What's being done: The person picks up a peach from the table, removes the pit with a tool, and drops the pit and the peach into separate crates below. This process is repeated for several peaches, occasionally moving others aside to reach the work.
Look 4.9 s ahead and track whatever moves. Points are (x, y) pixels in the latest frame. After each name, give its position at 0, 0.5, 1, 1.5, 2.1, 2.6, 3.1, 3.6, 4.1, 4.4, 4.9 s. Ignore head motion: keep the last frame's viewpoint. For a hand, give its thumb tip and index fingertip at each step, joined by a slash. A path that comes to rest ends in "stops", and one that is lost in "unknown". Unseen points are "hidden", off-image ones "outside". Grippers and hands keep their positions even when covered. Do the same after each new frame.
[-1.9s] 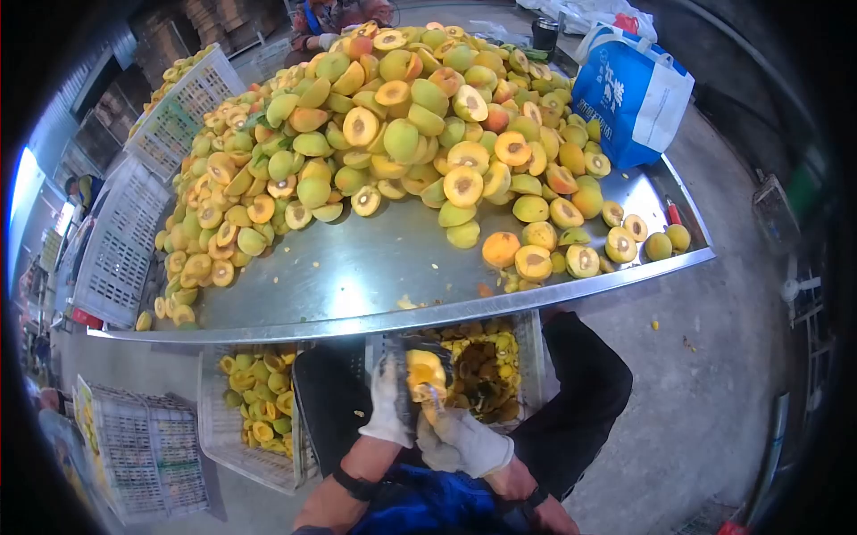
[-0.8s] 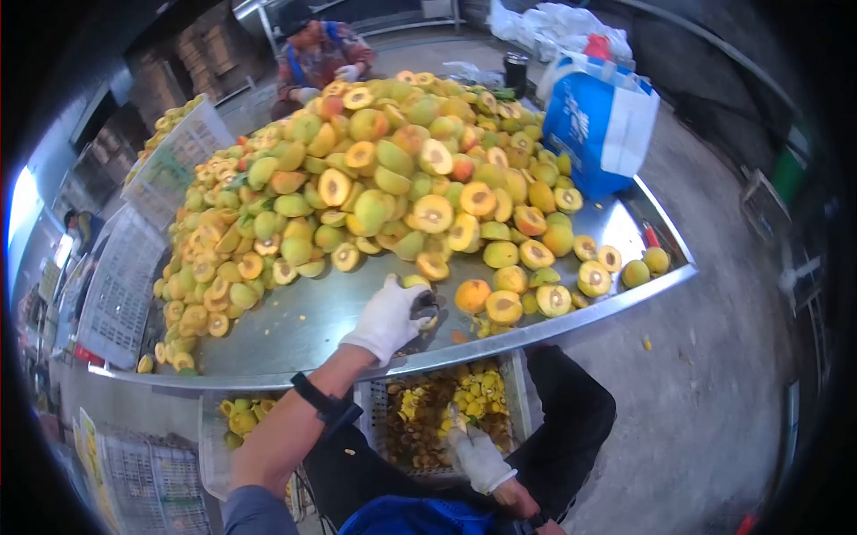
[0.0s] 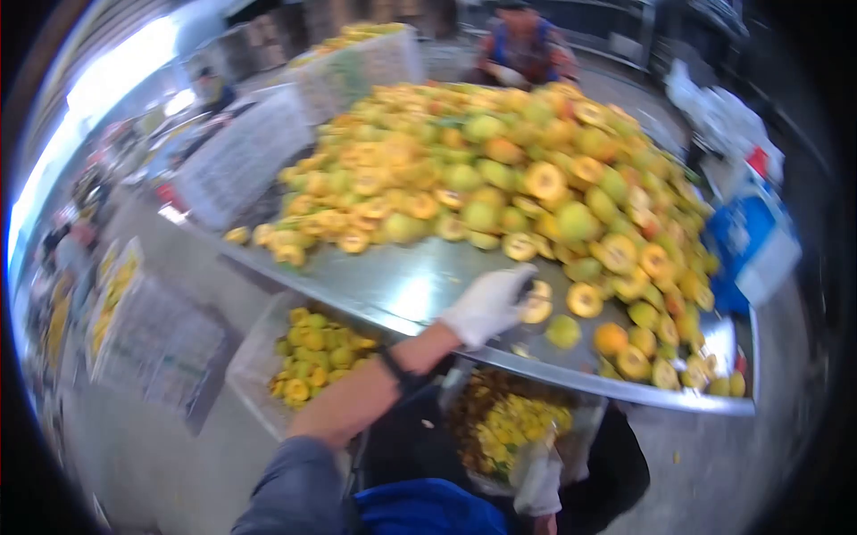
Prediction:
small metal pitting knife: (550, 435) (565, 414) (568, 406) (528, 424) (517, 437) (501, 436) (509, 427) (501, 428) (494, 430) (489, 431) (501, 431)
yellow-green peach half: (534, 302) (563, 346) (552, 369) (520, 408) (503, 419) (505, 421) (508, 411) (492, 405) (491, 395) (494, 401) (511, 417)
left hand: (534, 300)/(533, 275) (560, 345)/(557, 322) (554, 385)/(562, 340) (519, 419)/(532, 379) (505, 431)/(517, 399) (502, 405)/(510, 398) (498, 398)/(512, 386) (503, 426)/(511, 408) (506, 412)/(513, 395) (508, 417)/(519, 409) (515, 390)/(530, 398)
right hand: (542, 443)/(526, 449) (551, 426)/(537, 428) (553, 427)/(542, 427) (509, 449)/(512, 442) (502, 452)/(489, 457) (490, 454)/(484, 452) (495, 446)/(482, 446) (465, 459)/(468, 441) (466, 449)/(457, 450) (477, 441)/(465, 461) (501, 444)/(481, 463)

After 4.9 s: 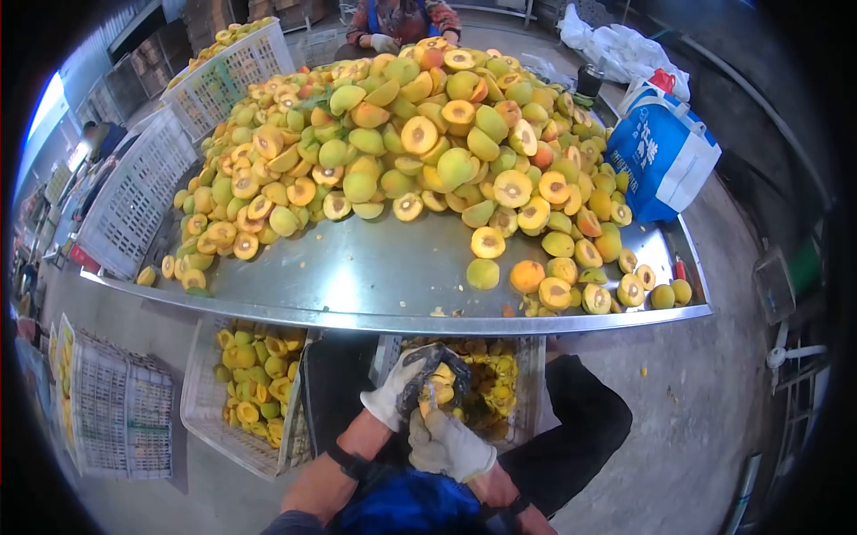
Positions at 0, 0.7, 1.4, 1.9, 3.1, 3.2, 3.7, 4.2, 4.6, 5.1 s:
small metal pitting knife: (431, 400) (467, 394) (473, 373) (464, 376) (459, 406) (453, 403) (459, 399) (507, 375) (481, 374) (482, 380)
green peach half: (482, 274) (482, 274) (448, 345) (458, 356) (465, 374) (417, 357) hidden hidden hidden hidden
orange peach half: (526, 277) (526, 277) (526, 277) (526, 277) (526, 277) (526, 277) (526, 277) (479, 301) (469, 350) (481, 352)
left hand: (432, 354)/(453, 358) (475, 290)/(481, 253) (438, 326)/(455, 315) (453, 349)/(461, 331) (450, 344)/(472, 345) (393, 332)/(411, 333) (495, 299)/(509, 261) (501, 295)/(507, 273) (457, 344)/(471, 321) (484, 357)/(486, 333)
right hand: (435, 413)/(423, 438) (465, 407)/(454, 421) (467, 394)/(463, 391) (459, 392)/(453, 390) (458, 417)/(444, 434) (454, 426)/(438, 436) (462, 411)/(462, 414) (497, 397)/(490, 398) (473, 391)/(474, 384) (472, 394)/(459, 404)

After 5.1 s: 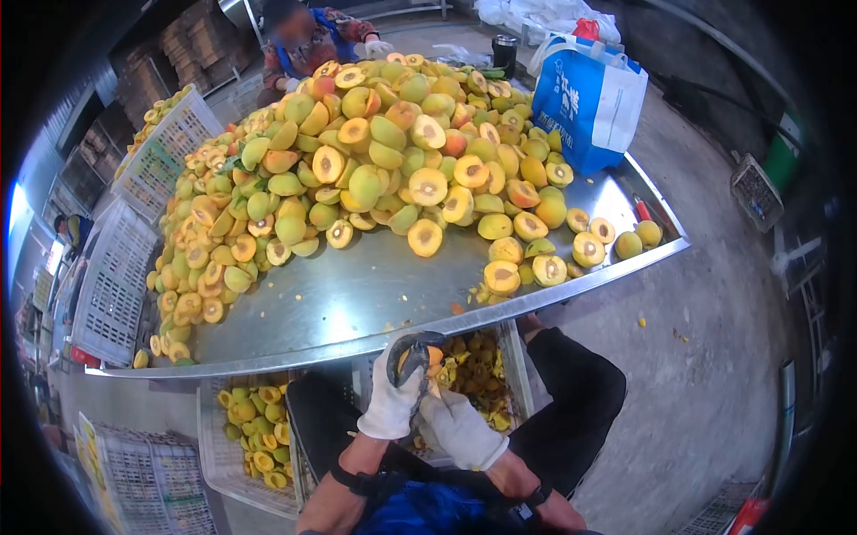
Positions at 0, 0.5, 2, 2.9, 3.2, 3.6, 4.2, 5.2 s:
small metal pitting knife: (433, 385) (432, 389) (435, 393) (464, 363) (423, 384) (427, 391) (433, 396) (444, 400)
orange peach half: (431, 357) (433, 365) (257, 381) hidden hidden hidden hidden hidden
yellow peach half: (424, 238) (424, 238) (424, 238) (419, 299) (415, 369) (419, 370) (428, 377) (291, 363)
left hand: (424, 363)/(423, 339) (425, 368)/(434, 348) (270, 382)/(258, 359) (424, 305)/(417, 266) (389, 363)/(405, 343) (397, 369)/(410, 357) (405, 378)/(430, 350) (307, 370)/(298, 339)
right hand: (425, 402)/(416, 413) (426, 402)/(420, 423) (439, 407)/(435, 422) (454, 384)/(447, 395) (421, 403)/(424, 400) (422, 410)/(422, 399) (427, 416)/(420, 432) (446, 414)/(450, 427)

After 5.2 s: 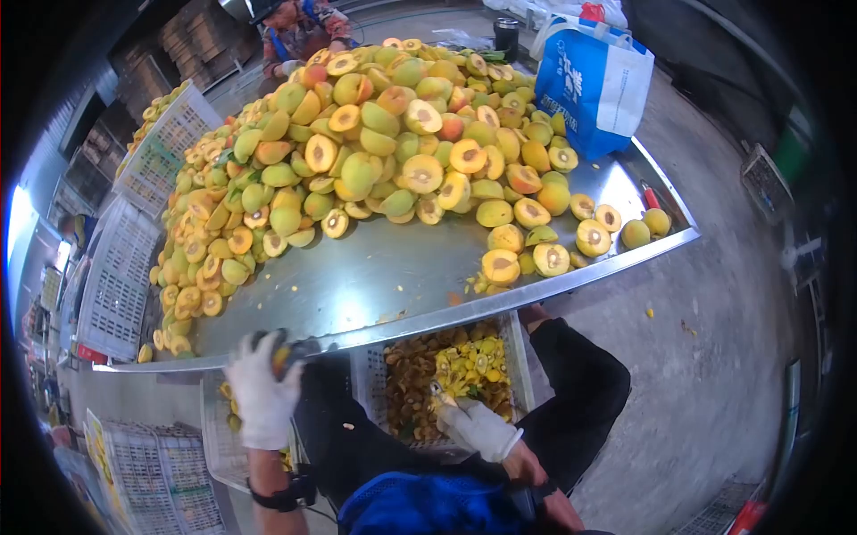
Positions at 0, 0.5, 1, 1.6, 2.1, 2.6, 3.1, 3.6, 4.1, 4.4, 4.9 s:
small metal pitting knife: (439, 395) (463, 376) (477, 351) (444, 378) (452, 383) (447, 387) (438, 397) (439, 403) (445, 412) (435, 397) (442, 386)
yellow peach half: (501, 266) (510, 265) (440, 329) (434, 361) (446, 360) (447, 365) (450, 377) (447, 386) (386, 373) hidden hidden
left hand: (297, 364)/(287, 333) (511, 275)/(506, 237) (441, 343)/(429, 289) (411, 362)/(417, 337) (428, 356)/(438, 340) (437, 362)/(459, 350) (443, 367)/(460, 353) (425, 366)/(461, 365) (349, 344)/(374, 340) (272, 345)/(257, 319) (400, 224)/(393, 195)
right hand: (441, 409)/(445, 422) (462, 393)/(458, 404) (467, 376)/(461, 373) (436, 399)/(440, 388) (448, 397)/(450, 394) (446, 408)/(433, 427) (440, 414)/(429, 436) (444, 421)/(433, 446) (445, 432)/(434, 445) (438, 410)/(439, 421) (445, 398)/(448, 397)

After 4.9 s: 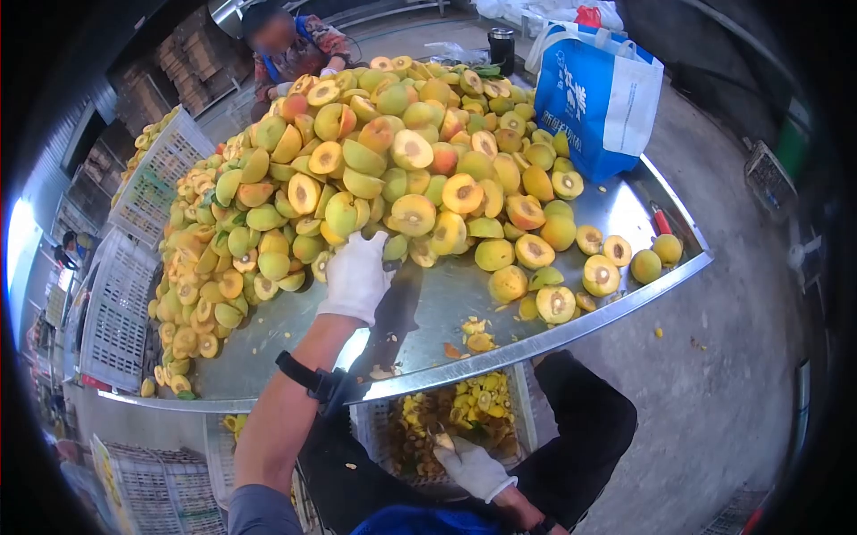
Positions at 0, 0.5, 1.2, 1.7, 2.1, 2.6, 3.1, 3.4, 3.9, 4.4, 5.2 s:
small metal pitting knife: (441, 436) (463, 410) (406, 452) (410, 452) (414, 451) (413, 450) (413, 454) (413, 456) (410, 463) stops
green peach half: (392, 247) (421, 443) (395, 439) (402, 435) (406, 434) (406, 435) (408, 433) (411, 442) (406, 453) (406, 465) (404, 462)
left hand: (390, 273)/(381, 242) (415, 466)/(418, 411) (380, 429)/(390, 411) (383, 420)/(401, 418) (388, 411)/(411, 415) (386, 410)/(410, 416) (397, 418)/(408, 419) (408, 424)/(416, 425) (390, 437)/(418, 425) (399, 451)/(419, 440) (368, 427)/(426, 429)
right hand: (443, 450)/(447, 445) (450, 434)/(440, 432) (403, 486)/(405, 465) (407, 466)/(408, 461) (408, 462)/(409, 451) (406, 468)/(406, 456) (405, 464)/(405, 461) (406, 470)/(407, 472) (412, 480)/(412, 499) (411, 485)/(407, 504) (412, 487)/(406, 505)

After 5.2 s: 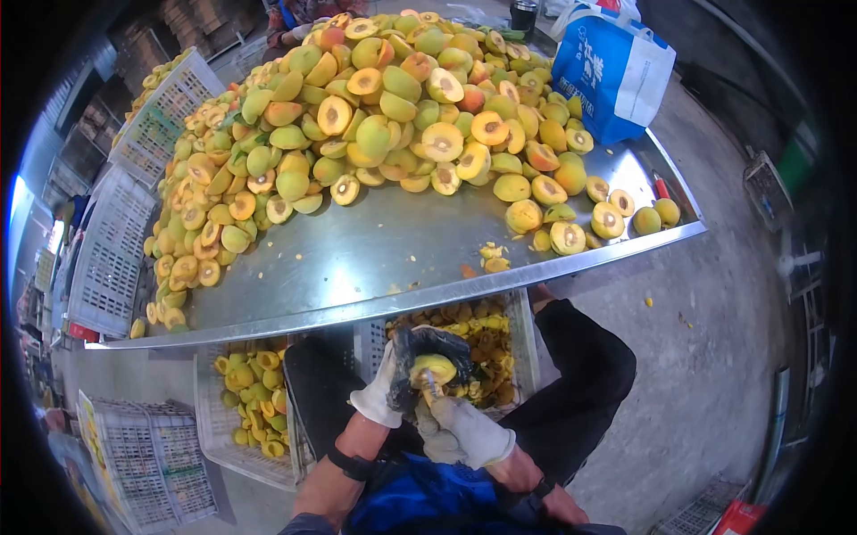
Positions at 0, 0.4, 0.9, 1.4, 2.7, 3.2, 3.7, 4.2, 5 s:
small metal pitting knife: (431, 387) (431, 393) (434, 390) (428, 396) (446, 353) (416, 353) (423, 352) (434, 371) (422, 384)
green peach half: (433, 370) (437, 376) (436, 366) (351, 356) hidden hidden hidden hidden hidden
large yellow peach half: hidden hidden hidden hidden (356, 270) (402, 338) (413, 332) (426, 348) (424, 352)
left hand: (397, 331)/(451, 342) (426, 363)/(439, 352) (422, 343)/(429, 338) (300, 329)/(328, 329) (352, 278)/(346, 242) (392, 332)/(391, 301) (392, 326)/(401, 311) (411, 345)/(429, 322) (380, 316)/(418, 312)
right hand: (434, 406)/(427, 427) (430, 405)/(424, 425) (421, 415)/(425, 404) (423, 411)/(427, 400) (440, 378)/(438, 380) (412, 382)/(423, 373) (419, 376)/(425, 368) (430, 394)/(420, 394) (421, 405)/(418, 407)

